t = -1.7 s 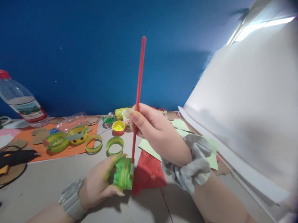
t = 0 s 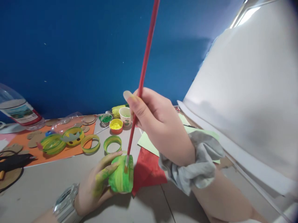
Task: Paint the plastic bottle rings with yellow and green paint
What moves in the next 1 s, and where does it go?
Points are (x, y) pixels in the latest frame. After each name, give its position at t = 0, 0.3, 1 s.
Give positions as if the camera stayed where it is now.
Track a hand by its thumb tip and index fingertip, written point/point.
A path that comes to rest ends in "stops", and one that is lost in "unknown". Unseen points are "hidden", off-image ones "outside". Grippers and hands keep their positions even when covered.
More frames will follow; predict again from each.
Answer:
red-handled paintbrush: (140, 93) (144, 97) (145, 103)

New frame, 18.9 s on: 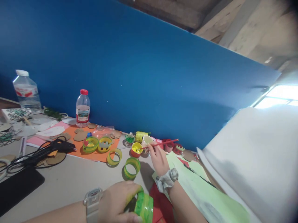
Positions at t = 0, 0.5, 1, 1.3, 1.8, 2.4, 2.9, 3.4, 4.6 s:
red-handled paintbrush: (157, 144) (171, 140) (163, 144) (162, 145) (180, 141) (200, 191) (208, 195) (209, 198) (203, 191)
green-painted plastic bottle bottom: (144, 208) (144, 208) (142, 202) (142, 204) (138, 183) (145, 189) (148, 204) (147, 208) (144, 208)
left hand: (143, 220)/(138, 205) (143, 220)/(139, 203) (141, 204)/(137, 193) (142, 205)/(138, 192) (138, 186)/(137, 178) (144, 198)/(142, 169) (143, 205)/(149, 184) (143, 207)/(150, 190) (143, 209)/(145, 195)
right hand: (147, 146)/(147, 144) (158, 139)/(156, 141) (152, 142)/(152, 141) (151, 143)/(151, 142) (171, 136)/(166, 141) (207, 184)/(193, 189) (210, 188)/(197, 195) (204, 191)/(193, 199) (198, 188)/(189, 196)

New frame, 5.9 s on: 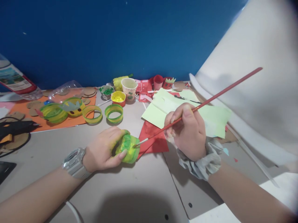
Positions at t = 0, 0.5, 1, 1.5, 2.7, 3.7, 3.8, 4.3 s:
red-handled paintbrush: (192, 111) (186, 113) (199, 109) (197, 116) (185, 140) (177, 115) (179, 111) (187, 107)
green-painted plastic bottle bottom: (128, 149) (128, 149) (127, 148) (127, 149) (126, 147) (126, 158) (127, 158) (126, 161)
left hand: (126, 150)/(129, 138) (127, 150)/(128, 138) (127, 149)/(127, 138) (127, 149)/(126, 139) (125, 145)/(124, 138) (123, 159)/(130, 145) (123, 160)/(130, 145) (121, 162)/(130, 148)
right hand: (185, 105)/(175, 120) (179, 108)/(171, 121) (187, 108)/(177, 121) (187, 114)/(176, 125) (187, 134)/(170, 141) (175, 105)/(168, 118) (174, 105)/(168, 117) (181, 104)/(174, 116)

